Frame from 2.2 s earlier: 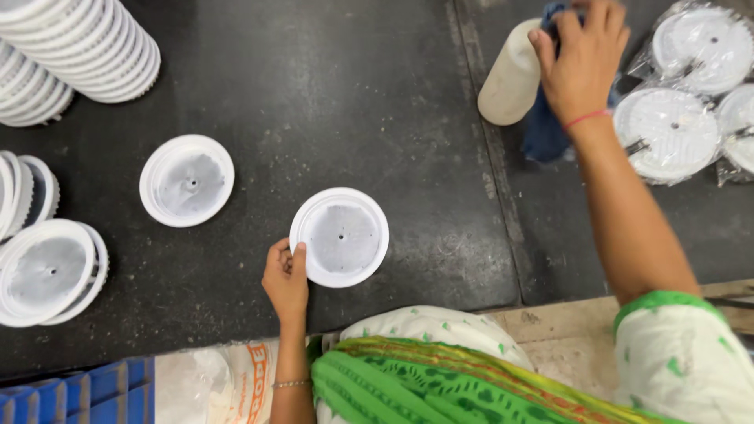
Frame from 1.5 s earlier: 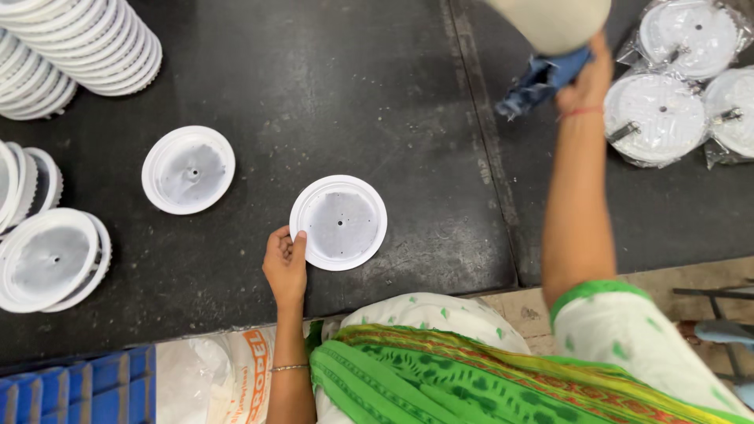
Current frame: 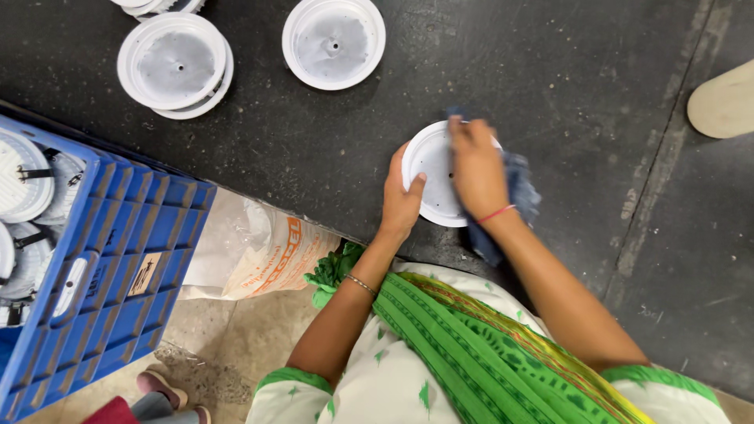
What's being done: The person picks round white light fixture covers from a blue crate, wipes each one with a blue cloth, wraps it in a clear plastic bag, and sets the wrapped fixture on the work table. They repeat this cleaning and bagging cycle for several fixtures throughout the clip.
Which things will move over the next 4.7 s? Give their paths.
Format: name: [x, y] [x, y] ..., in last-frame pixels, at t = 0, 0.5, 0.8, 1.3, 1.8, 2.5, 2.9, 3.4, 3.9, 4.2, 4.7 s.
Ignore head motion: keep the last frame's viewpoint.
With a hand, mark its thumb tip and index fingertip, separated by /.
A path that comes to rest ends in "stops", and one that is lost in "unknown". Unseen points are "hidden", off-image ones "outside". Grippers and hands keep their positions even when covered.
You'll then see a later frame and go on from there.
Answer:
blue denim cloth: [507, 200] [485, 212] [495, 209] [573, 213] [552, 209] [538, 277] [515, 221] [484, 201] [492, 202] [528, 203] [494, 229]
left hand: [422, 177]/[412, 142] [424, 175]/[415, 145] [378, 155]/[411, 139] [414, 158]/[417, 140] [420, 173]/[414, 149] [413, 166]/[411, 144] [432, 201]/[398, 172] [425, 187]/[408, 145] [409, 168]/[410, 142] [409, 166]/[412, 142] [432, 200]/[412, 157]
right hand: [459, 149]/[453, 119] [454, 149]/[443, 121] [434, 195]/[402, 181] [520, 215]/[488, 188] [502, 164]/[483, 150] [489, 243]/[476, 224] [502, 166]/[497, 149] [444, 141]/[426, 123] [431, 178]/[408, 167] [480, 223]/[444, 217] [469, 184]/[445, 165]

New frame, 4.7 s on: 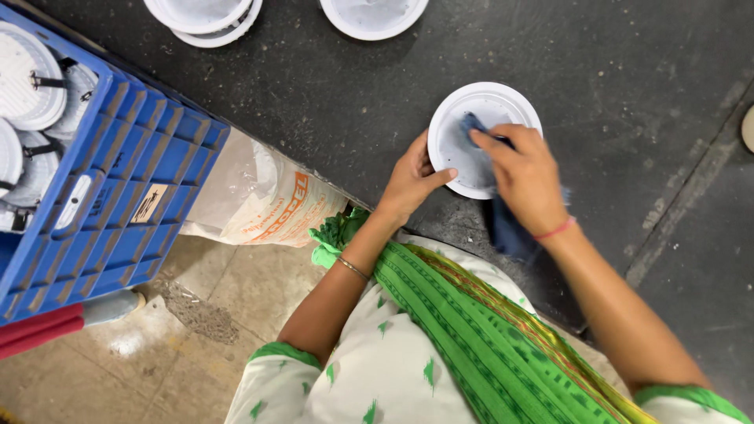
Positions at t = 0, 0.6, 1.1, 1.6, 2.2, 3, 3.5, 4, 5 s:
blue denim cloth: [516, 212] [496, 202] [490, 198] [511, 185] [490, 181] [483, 187] [488, 190] [495, 185] [482, 188]
left hand: [455, 172]/[442, 125] [458, 166]/[446, 122] [461, 163]/[449, 117] [459, 158]/[454, 115] [454, 160]/[429, 125] [442, 157]/[429, 123] [442, 164]/[427, 127] stops
right hand: [498, 161]/[478, 136] [459, 156]/[436, 128] [461, 143]/[444, 112] [489, 113]/[472, 86] [506, 114]/[505, 80] [485, 117]/[476, 83] [483, 124]/[462, 90] [497, 113]/[482, 80] [490, 118]/[481, 85]

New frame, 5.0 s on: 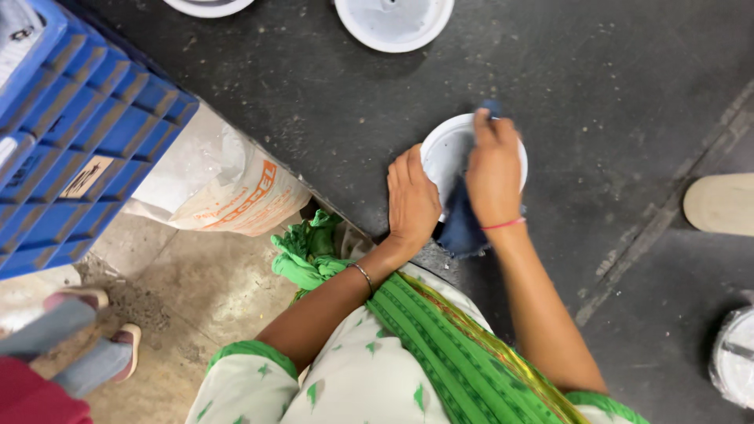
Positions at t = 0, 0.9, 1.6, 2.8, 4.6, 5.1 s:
blue denim cloth: [467, 214] [537, 295] [572, 257] stops
clear plastic bag: hidden hidden hidden hidden [123, 139] [239, 123]
left hand: [426, 180]/[417, 143] [420, 164]/[405, 130] [276, 203]/[256, 181] [259, 242]/[261, 240] [92, 172]/[93, 162] [234, 84]/[217, 56]
right hand: [482, 145]/[479, 111] [540, 247]/[536, 226] [560, 189]/[567, 168] [347, 240]/[345, 240] unknown

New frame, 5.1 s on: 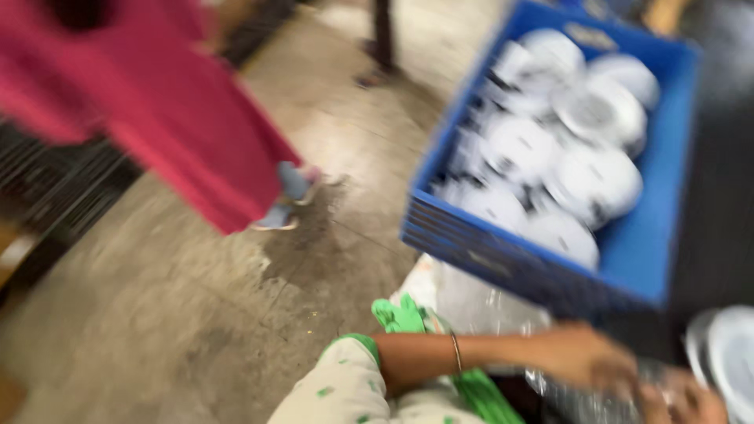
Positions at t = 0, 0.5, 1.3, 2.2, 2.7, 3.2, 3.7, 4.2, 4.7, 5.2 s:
clear plastic bag: [583, 395] outside outside outside outside outside outside outside outside outside
left hand: [627, 399]/[642, 379] outside outside outside outside outside outside outside outside outside
right hand: [636, 385]/[655, 373] outside outside outside outside outside outside outside outside outside

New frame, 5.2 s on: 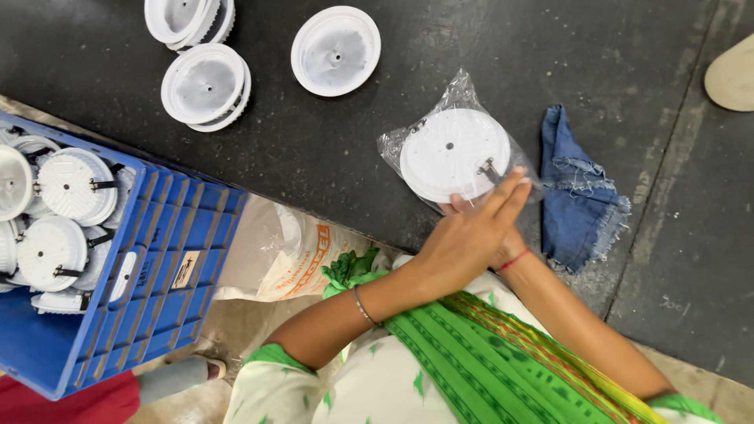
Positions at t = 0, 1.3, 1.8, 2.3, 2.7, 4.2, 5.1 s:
round white light fixture: [455, 155] [458, 153] [461, 159] [465, 210] [463, 224] [459, 219] [469, 226]
clear plastic bag: [455, 147] [465, 159] [467, 161] [465, 177] [460, 184] [460, 196] [491, 185]
left hand: [486, 228]/[519, 184] [432, 239]/[487, 183] [466, 221]/[491, 210] [418, 154]/[437, 157] [349, 126]/[374, 120] [455, 189]/[459, 177] [455, 174]/[473, 179]
right hand: [473, 196]/[475, 206] [487, 258]/[480, 222] [500, 252]/[486, 246] [497, 210]/[503, 167] [492, 213]/[493, 190] [490, 220]/[485, 195] [521, 208]/[508, 165]

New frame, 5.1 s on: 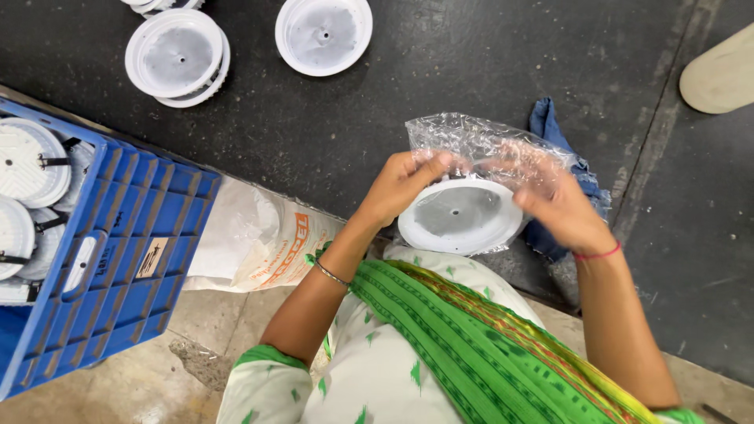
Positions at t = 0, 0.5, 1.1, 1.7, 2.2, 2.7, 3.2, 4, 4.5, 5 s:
round white light fixture: [461, 214] [465, 217] [471, 218] [476, 225] [479, 234] [488, 244] [487, 243] [482, 242] [483, 241] [476, 244]
clear plastic bag: [481, 174] [485, 174] [495, 190] [492, 204] [489, 215] [499, 234] [500, 231] [489, 231] [489, 230] [484, 234]
left hand: [446, 162]/[463, 168] [411, 127]/[447, 120] [454, 157]/[479, 152] [472, 163]/[495, 152] [475, 182]/[479, 163] [495, 235]/[506, 211] [503, 239]/[512, 216] [475, 216]/[491, 211] [489, 222]/[489, 213] [477, 213]/[472, 205]
right hand: [510, 198]/[498, 155] [517, 160]/[495, 164] [522, 192]/[497, 173] [503, 201]/[489, 170] [497, 195]/[488, 182] [509, 198]/[496, 189] [501, 196]/[491, 191] [499, 196]/[492, 193] [498, 194]/[489, 197] [496, 211]/[485, 207]

